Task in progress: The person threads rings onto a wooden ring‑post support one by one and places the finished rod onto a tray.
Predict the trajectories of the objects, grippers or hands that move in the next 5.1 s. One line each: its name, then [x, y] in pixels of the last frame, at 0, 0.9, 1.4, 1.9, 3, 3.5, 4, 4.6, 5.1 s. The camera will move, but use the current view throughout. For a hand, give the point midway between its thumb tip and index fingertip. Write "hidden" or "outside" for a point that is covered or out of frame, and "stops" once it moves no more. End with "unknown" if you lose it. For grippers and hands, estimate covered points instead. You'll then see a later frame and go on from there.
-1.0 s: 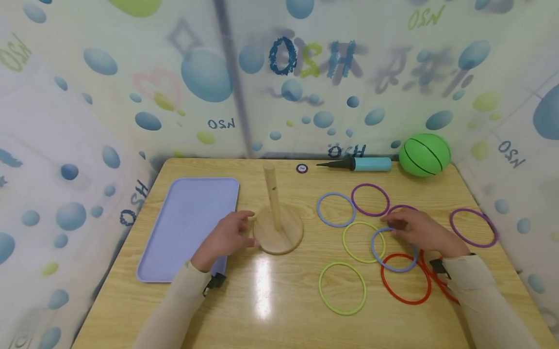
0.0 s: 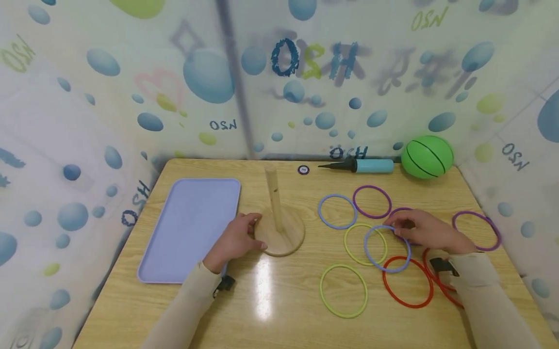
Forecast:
blue ring: [387, 249] [368, 231] [348, 199] [298, 182] [281, 208] [291, 220] [294, 227] stops
right hand: [386, 230] [379, 210] [366, 188] [318, 172] [295, 199] [303, 211] [305, 218] [317, 209] [331, 191]

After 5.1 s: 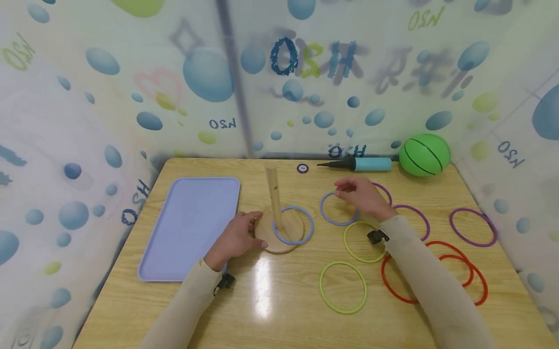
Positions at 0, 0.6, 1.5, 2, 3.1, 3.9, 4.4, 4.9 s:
blue ring: [340, 208] [338, 212] [332, 208] [335, 202] [295, 160] [286, 194] [292, 210] [292, 221]
right hand: [330, 189] [333, 195] [334, 192] [341, 185] [313, 143] [298, 180] [302, 198] [302, 208]

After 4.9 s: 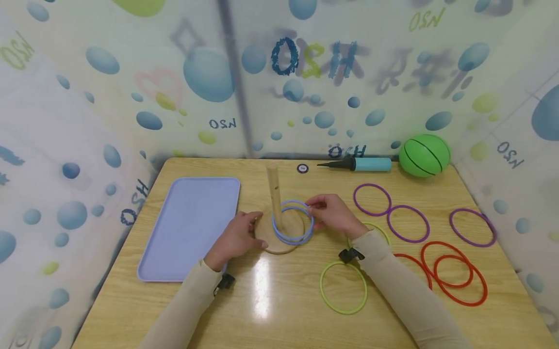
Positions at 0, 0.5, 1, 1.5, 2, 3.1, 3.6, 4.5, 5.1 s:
lime green ring: [369, 243] [369, 243] [369, 243] [369, 243] [369, 243] [356, 230] [346, 212] [319, 185] [276, 176]
right hand: [302, 208] [303, 215] [317, 213] [345, 217] [363, 223] [363, 215] [357, 198] [338, 173] [298, 165]

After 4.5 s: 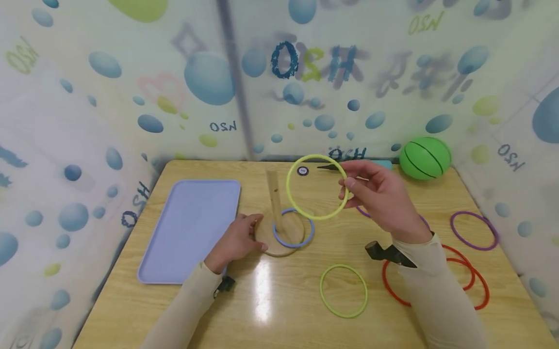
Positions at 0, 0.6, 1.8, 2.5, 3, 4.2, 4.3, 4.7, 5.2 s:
lime green ring: [318, 187] [275, 178] [288, 219] [294, 226] stops
lime green ring: [343, 291] [343, 291] [343, 291] [343, 291] [343, 291] [343, 291] [344, 293] [343, 280] [334, 262]
right hand: [337, 175] [297, 168] [299, 207] [303, 214] [305, 216] [335, 264] [335, 263] [338, 258] [337, 244]

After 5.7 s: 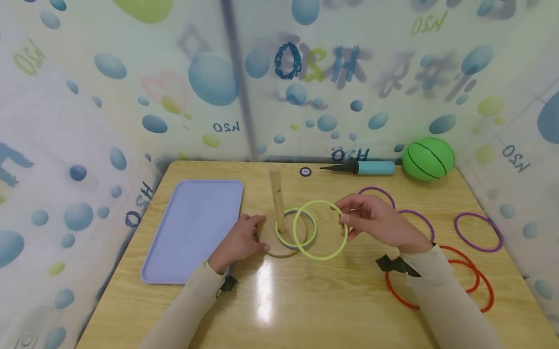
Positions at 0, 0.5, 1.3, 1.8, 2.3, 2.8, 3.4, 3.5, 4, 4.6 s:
lime green ring: [321, 231] [300, 188] [292, 198] [293, 219] [296, 226] stops
right hand: [333, 216] [318, 181] [306, 193] [304, 210] [307, 217] [308, 218] [328, 214] [340, 212] [376, 188] [380, 190]

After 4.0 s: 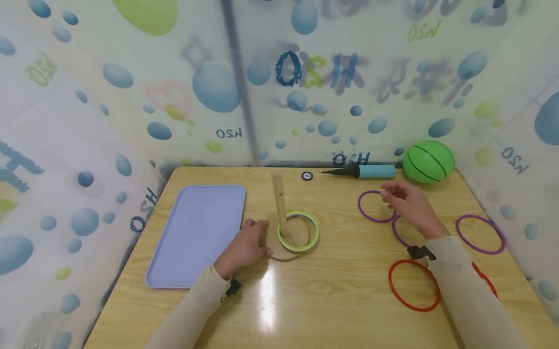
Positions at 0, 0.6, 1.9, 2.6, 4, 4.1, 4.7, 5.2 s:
purple ring: [377, 207] [377, 207] [370, 205] [357, 191] [290, 174] [289, 177] [292, 204] [296, 221]
right hand: [376, 191] [381, 193] [379, 196] [369, 179] [311, 163] [308, 168] [304, 194] [307, 210]

